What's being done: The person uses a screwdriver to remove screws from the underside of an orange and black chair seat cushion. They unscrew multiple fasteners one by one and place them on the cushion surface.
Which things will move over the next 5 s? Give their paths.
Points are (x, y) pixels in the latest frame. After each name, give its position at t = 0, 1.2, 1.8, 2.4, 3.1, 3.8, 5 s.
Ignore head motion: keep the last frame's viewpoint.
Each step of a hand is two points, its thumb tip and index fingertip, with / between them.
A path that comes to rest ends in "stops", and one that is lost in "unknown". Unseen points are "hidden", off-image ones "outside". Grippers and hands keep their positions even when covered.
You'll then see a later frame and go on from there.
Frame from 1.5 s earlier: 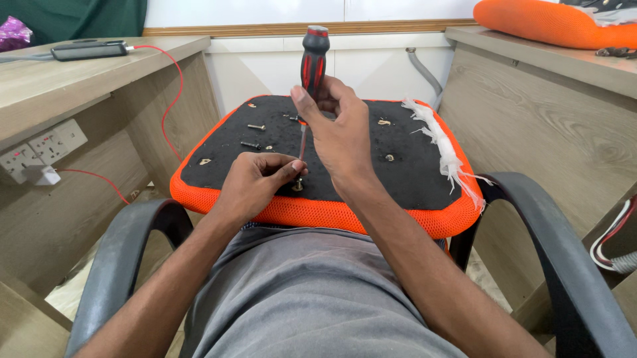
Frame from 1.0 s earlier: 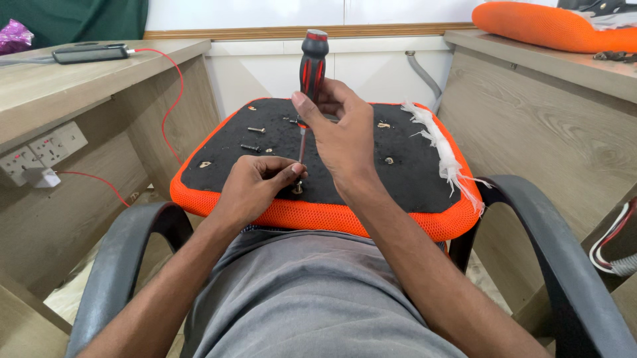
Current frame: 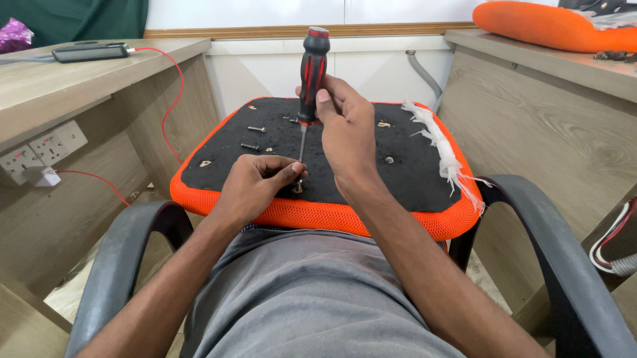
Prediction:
right hand: (319, 88)/(304, 77) (300, 91)/(304, 85) (316, 94)/(312, 76) (317, 90)/(299, 79) (300, 93)/(304, 83) (294, 88)/(297, 80) (311, 89)/(304, 75)

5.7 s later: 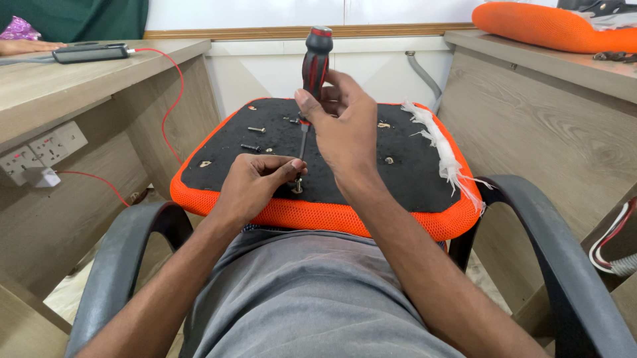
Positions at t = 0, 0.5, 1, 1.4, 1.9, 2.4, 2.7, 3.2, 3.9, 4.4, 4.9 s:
right hand: (301, 96)/(311, 79) (313, 90)/(314, 75) (316, 85)/(307, 70) (304, 86)/(297, 75) (313, 85)/(304, 73) (313, 84)/(304, 72) (305, 90)/(304, 71) (317, 84)/(308, 69) (307, 91)/(314, 76) (309, 87)/(314, 73) (323, 87)/(317, 72)

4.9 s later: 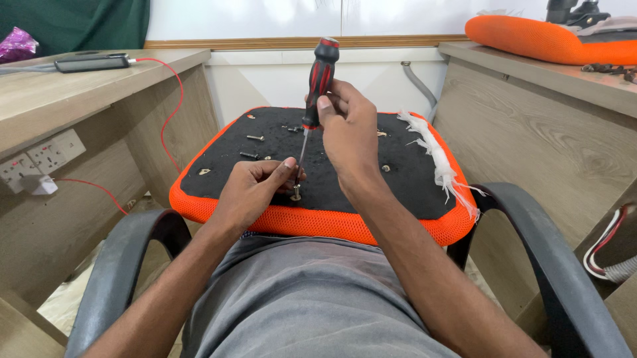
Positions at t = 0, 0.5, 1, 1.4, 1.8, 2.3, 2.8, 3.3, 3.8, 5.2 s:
black and red screwdriver: (315, 102) (310, 102) (307, 102) (297, 101) (308, 102) (303, 99) (299, 99) stops
left hand: (292, 163)/(301, 177) (291, 160)/(301, 178) (292, 163)/(301, 177) (297, 163)/(308, 155) (303, 165)/(301, 162) (302, 158)/(308, 154) (298, 154)/(309, 154) (302, 160)/(301, 157) (301, 156)/(304, 156) (301, 161)/(298, 157)
right hand: (320, 97)/(314, 83) (313, 91)/(309, 78) (300, 92)/(298, 83) (307, 92)/(300, 77) (294, 94)/(296, 107) (293, 96)/(296, 87) (300, 96)/(294, 92) (289, 97)/(287, 98) (295, 95)/(285, 95) (289, 97)/(283, 95)

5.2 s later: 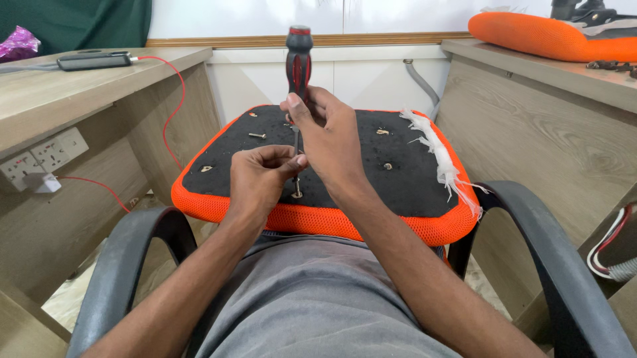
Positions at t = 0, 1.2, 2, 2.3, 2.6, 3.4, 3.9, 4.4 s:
black and red screwdriver: (298, 95) (347, 94) (321, 98) (323, 99) (321, 98) (307, 96) (312, 97) (298, 94)
left hand: (303, 159)/(299, 156) (304, 192)/(298, 183) (303, 189)/(295, 181) (303, 189)/(296, 182) (303, 189)/(296, 183) (300, 161)/(308, 154) (304, 166)/(304, 158) (306, 168)/(302, 157)
right hand: (292, 95)/(286, 93) (339, 94)/(344, 90) (311, 103)/(318, 94) (311, 101)/(320, 93) (308, 102)/(319, 92) (301, 103)/(295, 95) (297, 105)/(307, 93) (291, 108)/(296, 92)

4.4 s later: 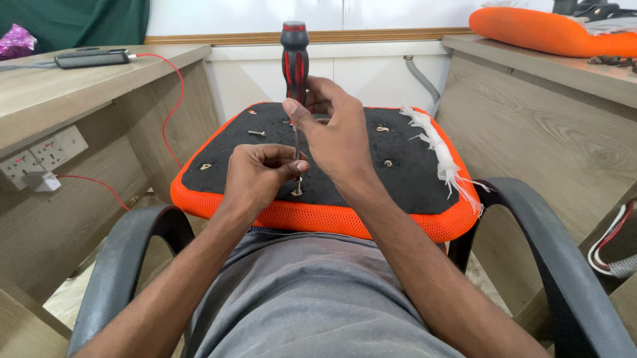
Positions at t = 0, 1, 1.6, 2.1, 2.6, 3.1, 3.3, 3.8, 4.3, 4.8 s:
black and red screwdriver: (296, 92) (308, 93) (330, 113) (311, 178) (311, 178) (319, 179) (318, 179) (318, 178) (309, 175) (336, 157)
silver screw: (300, 185) (298, 181) (276, 161) (288, 147) (295, 149) (345, 143) (380, 144) (386, 158) stops
left hand: (305, 166)/(301, 155) (305, 183)/(302, 167) (282, 151)/(279, 148) (292, 149)/(291, 140) (295, 147)/(295, 135) (314, 178)/(305, 172) (313, 186)/(305, 173) (309, 186)/(304, 175) (298, 179)/(293, 157) (252, 160)/(244, 149)
right hand: (288, 106)/(294, 90) (300, 103)/(302, 93) (323, 131)/(329, 109) (304, 167)/(305, 155) (302, 154)/(298, 153) (351, 152)/(355, 149) (388, 151)/(392, 149) (399, 163)/(398, 158) (310, 171)/(315, 162) (342, 167)/(336, 151)

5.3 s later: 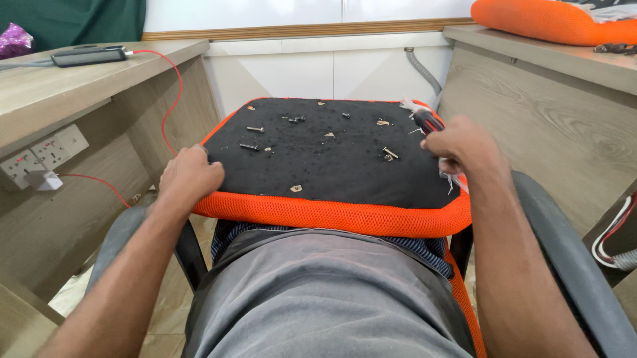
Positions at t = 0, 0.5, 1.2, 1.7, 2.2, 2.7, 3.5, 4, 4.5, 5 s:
black and red screwdriver: (438, 134) (445, 134) (446, 117) (401, 91) (306, 81) (284, 89) (277, 90) (280, 90) (283, 93) (271, 89)
left hand: (214, 166)/(202, 160) (192, 167)/(187, 165) (196, 160)/(175, 169) (207, 160)/(199, 147) (254, 155)/(269, 138) (258, 157)/(265, 139) (263, 143)/(267, 130) (260, 152)/(264, 134) (270, 144)/(269, 137) (260, 133)/(267, 131)
right hand: (427, 144)/(440, 154) (447, 150)/(443, 157) (441, 127)/(448, 126) (380, 94)/(396, 97) (283, 61)/(299, 88) (269, 93)/(280, 93) (259, 92)/(272, 94) (260, 92)/(276, 95) (266, 91)/(275, 99) (259, 110)/(270, 110)

